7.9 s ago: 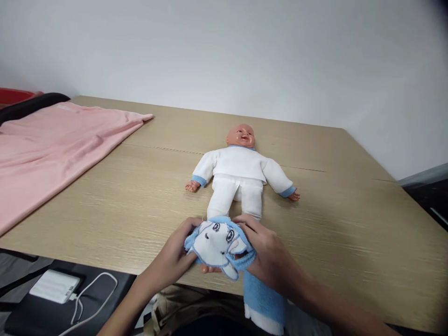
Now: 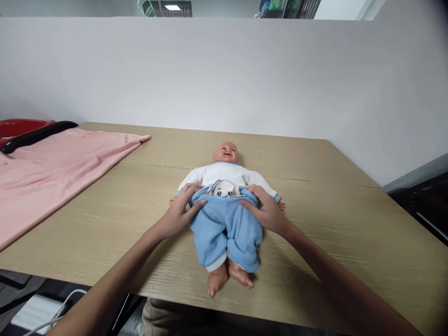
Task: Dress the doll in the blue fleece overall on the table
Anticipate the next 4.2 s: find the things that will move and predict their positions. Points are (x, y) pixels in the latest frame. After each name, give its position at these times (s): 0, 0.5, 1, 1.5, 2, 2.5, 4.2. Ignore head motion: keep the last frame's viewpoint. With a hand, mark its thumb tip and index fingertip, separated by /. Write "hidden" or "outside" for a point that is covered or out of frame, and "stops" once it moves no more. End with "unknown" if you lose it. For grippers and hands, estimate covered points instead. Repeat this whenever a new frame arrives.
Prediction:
blue fleece overall: (226, 219) (226, 209) (227, 199) (228, 209) (229, 200) (231, 203) (234, 201)
baby doll in white clothes: (225, 200) (225, 200) (225, 200) (226, 191) (227, 188) (229, 193) (231, 191)
left hand: (206, 201)/(207, 196) (212, 187)/(206, 189) (214, 175)/(213, 178) (202, 204)/(205, 195) (209, 186)/(214, 184) (207, 182)/(213, 183) (206, 186)/(209, 181)
right hand: (240, 201)/(244, 200) (236, 186)/(237, 192) (238, 172)/(242, 174) (248, 205)/(248, 205) (249, 185)/(242, 186) (255, 185)/(252, 188) (251, 190)/(253, 190)

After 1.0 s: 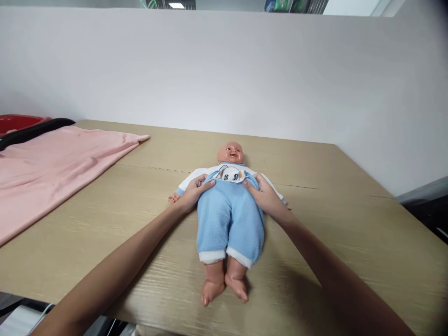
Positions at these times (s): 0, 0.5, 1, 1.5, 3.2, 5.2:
blue fleece overall: (230, 209) (230, 220) (231, 210) (234, 214) (237, 212) (228, 212)
left hand: (216, 183)/(214, 185) (202, 214)/(206, 204) (210, 195)/(215, 192) (208, 191)/(214, 191) (207, 195)/(210, 188) (195, 180)/(195, 182)
right hand: (242, 180)/(245, 182) (253, 217)/(252, 216) (254, 194)/(246, 194) (261, 194)/(257, 197) (256, 200)/(258, 199) unknown

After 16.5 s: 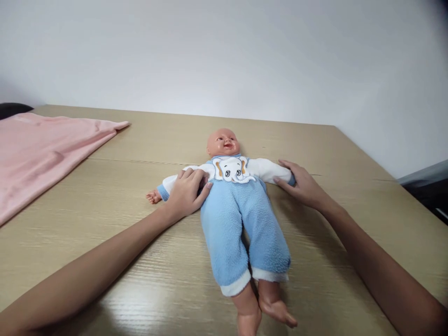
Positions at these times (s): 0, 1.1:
blue fleece overall: (239, 210) (224, 222)
baby doll in white clothes: (234, 194) (223, 200)
left hand: (210, 184)/(206, 185) (203, 173)/(199, 174)
right hand: (275, 178)/(278, 162) (226, 170)/(232, 176)

